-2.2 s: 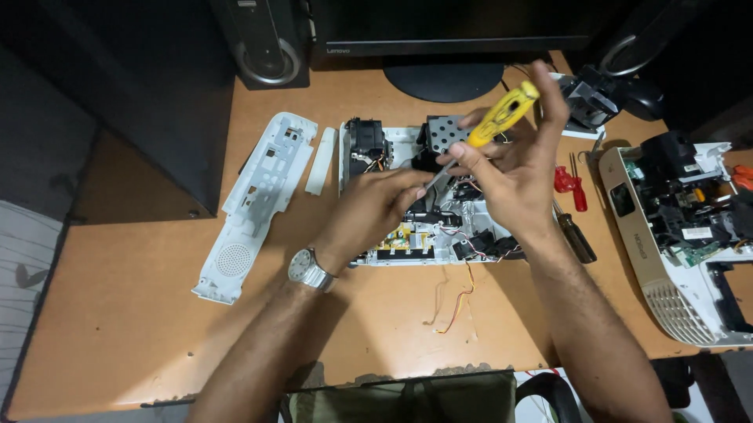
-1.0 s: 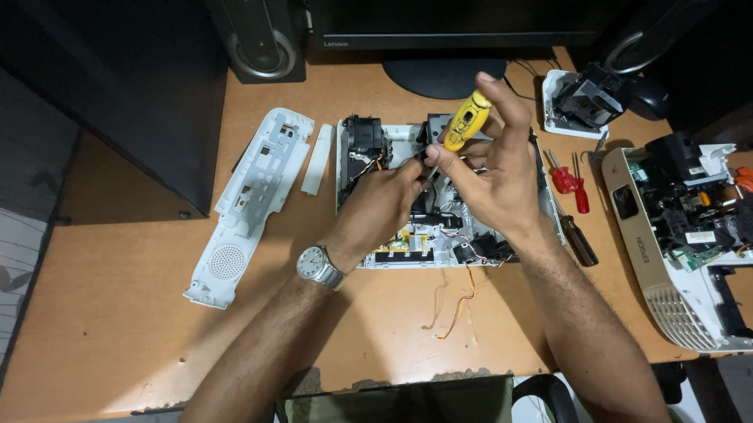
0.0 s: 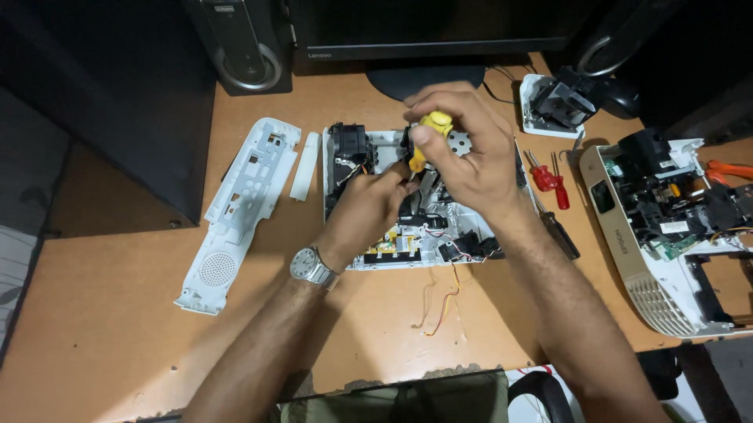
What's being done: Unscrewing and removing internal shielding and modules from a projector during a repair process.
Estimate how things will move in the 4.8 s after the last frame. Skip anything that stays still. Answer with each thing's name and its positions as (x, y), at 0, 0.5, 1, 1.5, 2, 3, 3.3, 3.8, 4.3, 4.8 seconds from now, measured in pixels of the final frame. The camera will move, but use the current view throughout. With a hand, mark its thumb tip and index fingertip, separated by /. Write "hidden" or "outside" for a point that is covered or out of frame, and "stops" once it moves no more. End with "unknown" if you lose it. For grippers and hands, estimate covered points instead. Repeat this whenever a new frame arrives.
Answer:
yellow-handled screwdriver: (424, 146) (417, 146) (415, 147) (415, 135) (421, 133) (416, 130) (437, 108) (461, 120) (454, 135) (450, 136)
left hand: (407, 190)/(418, 180) (403, 185)/(412, 171) (415, 183)/(409, 180) (413, 172)/(422, 169) (423, 177)/(415, 187) (398, 198)/(393, 193) (401, 195)/(412, 180) (413, 205)/(416, 199) (423, 209)/(417, 203) (423, 206)/(413, 211)
right hand: (414, 124)/(414, 106) (417, 122)/(401, 108) (417, 113)/(395, 94) (422, 100)/(390, 64) (418, 110)/(393, 71) (406, 168)/(388, 136) (425, 149)/(407, 107) (446, 129)/(437, 87) (442, 141)/(454, 97) (437, 143)/(446, 111)

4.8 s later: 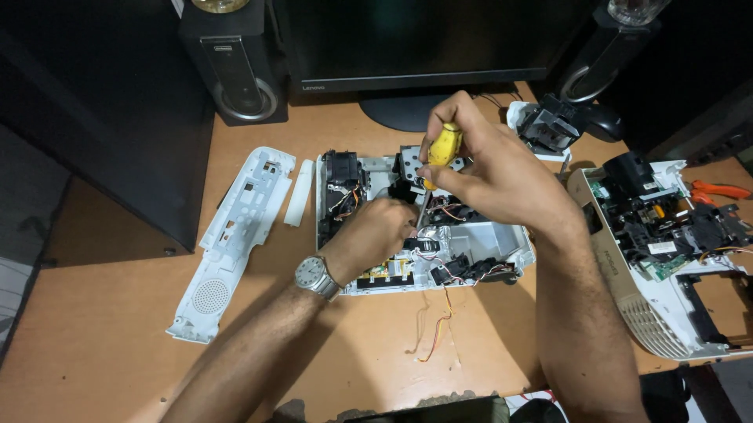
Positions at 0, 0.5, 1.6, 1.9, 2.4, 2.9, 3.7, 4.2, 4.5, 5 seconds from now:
yellow-handled screwdriver: (435, 166) (435, 167) (440, 178) (433, 175) (426, 176) (432, 179) (431, 182) (435, 183) stops
left hand: (415, 230)/(406, 236) (405, 229)/(399, 239) (390, 228)/(404, 233) (404, 237)/(403, 239) (404, 236)/(399, 240) (399, 232)/(398, 241) (400, 238)/(401, 240) (396, 239)/(403, 240) stops
right hand: (423, 172)/(431, 142) (422, 172)/(429, 144) (440, 156)/(419, 114) (420, 154)/(400, 113) (407, 180)/(399, 146) (418, 174)/(410, 130) (426, 168)/(403, 140) (421, 172)/(408, 136) (433, 166)/(414, 144) (412, 188)/(409, 149)

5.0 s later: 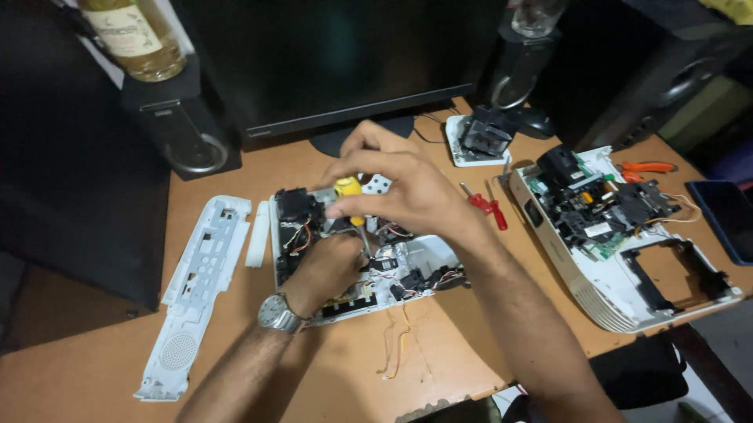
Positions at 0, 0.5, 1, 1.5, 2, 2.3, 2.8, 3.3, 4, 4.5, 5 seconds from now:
yellow-handled screwdriver: (353, 206) (368, 210) (437, 171) (657, 89) (665, 78) (631, 77) (616, 80) (579, 90) (352, 180) (357, 174) (357, 174)
left hand: (352, 264)/(374, 251) (379, 259)/(366, 259) (345, 271)/(361, 267) (439, 146)/(440, 148) (458, 137)/(462, 142) (457, 129)/(458, 140) (457, 130)/(458, 139) (428, 134)/(441, 139) (355, 213)/(356, 214) (361, 210)/(358, 209) (360, 208)/(357, 211)
right hand: (329, 216)/(319, 182) (345, 204)/(329, 186) (432, 156)/(413, 128) (674, 73)/(722, 37) (693, 57)/(729, 34) (652, 58)/(691, 33) (631, 59)/(664, 35) (588, 70)/(655, 32) (329, 173)/(333, 146) (336, 162)/(340, 140) (335, 167)/(339, 140)

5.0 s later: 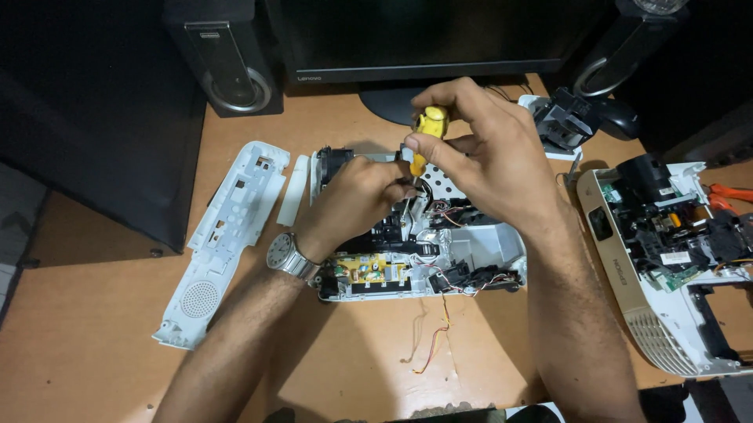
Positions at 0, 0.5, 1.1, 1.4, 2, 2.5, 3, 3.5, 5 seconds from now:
left hand: (413, 188)/(409, 191) (397, 200)/(400, 188) (414, 191)/(401, 182) (405, 186)/(403, 183) (422, 187)/(405, 184) (421, 184)/(413, 181) (429, 188)/(413, 180) (430, 187)/(411, 186) (427, 196)/(417, 188)
right hand: (408, 140)/(419, 106) (393, 153)/(420, 119) (410, 140)/(394, 96) (391, 145)/(390, 107) (412, 135)/(394, 101) (395, 139)/(383, 111) (400, 146)/(390, 94) (397, 142)/(394, 92) (421, 140)/(406, 92)

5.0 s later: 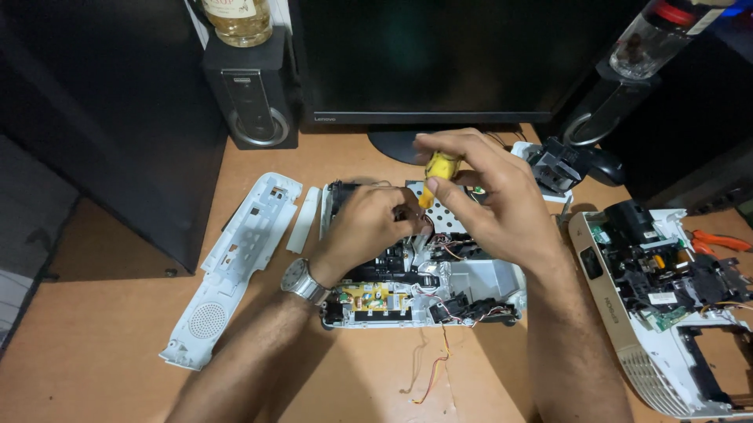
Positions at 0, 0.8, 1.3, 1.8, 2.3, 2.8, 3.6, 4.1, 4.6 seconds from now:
yellow-handled screwdriver: (433, 186) (428, 188) (427, 189) (425, 189) (424, 191) (425, 184) (420, 187) (419, 183) (465, 164)
left hand: (431, 229)/(422, 222) (418, 227)/(412, 226) (411, 225)/(412, 225) (414, 224)/(409, 224) (415, 226)/(401, 229) (414, 225)/(410, 222) (413, 227)/(403, 226) (415, 224)/(400, 226) (404, 243)/(400, 245)
right hand: (429, 180)/(418, 140) (420, 181)/(412, 146) (421, 183)/(411, 146) (420, 183)/(410, 146) (419, 185)/(407, 148) (406, 197)/(410, 153) (411, 217)/(396, 193) (413, 217)/(400, 180) (452, 196)/(441, 155)

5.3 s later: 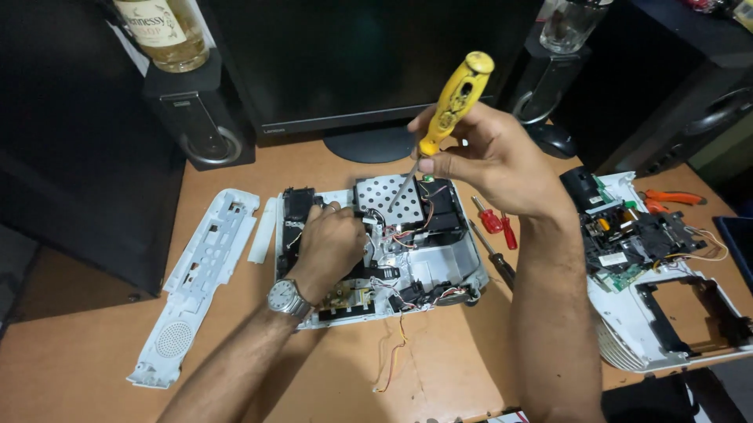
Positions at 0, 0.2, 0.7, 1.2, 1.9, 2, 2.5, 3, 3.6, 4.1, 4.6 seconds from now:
yellow-handled screwdriver: (439, 129) (481, 114) (574, 86) (653, 82) (618, 85) (607, 85) (399, 140) (347, 176) (352, 169) stops
left hand: (366, 234)/(355, 243) (350, 237)/(352, 245) (355, 204)/(352, 215) (469, 157)/(477, 160) (485, 149)/(477, 156) (467, 150)/(468, 152) (336, 216)/(339, 207) (334, 219)/(337, 225) (342, 215)/(335, 223) (345, 213)/(332, 226) (350, 213)/(348, 215)
right hand: (424, 167)/(412, 122) (449, 157)/(449, 116) (519, 131)/(531, 92) (607, 105)/(631, 73) (583, 105)/(602, 74) (575, 110)/(600, 68) (381, 180)/(393, 128) (345, 182)/(341, 132) (330, 179)/(323, 129) (333, 177)/(325, 131) (318, 165)/(326, 130)

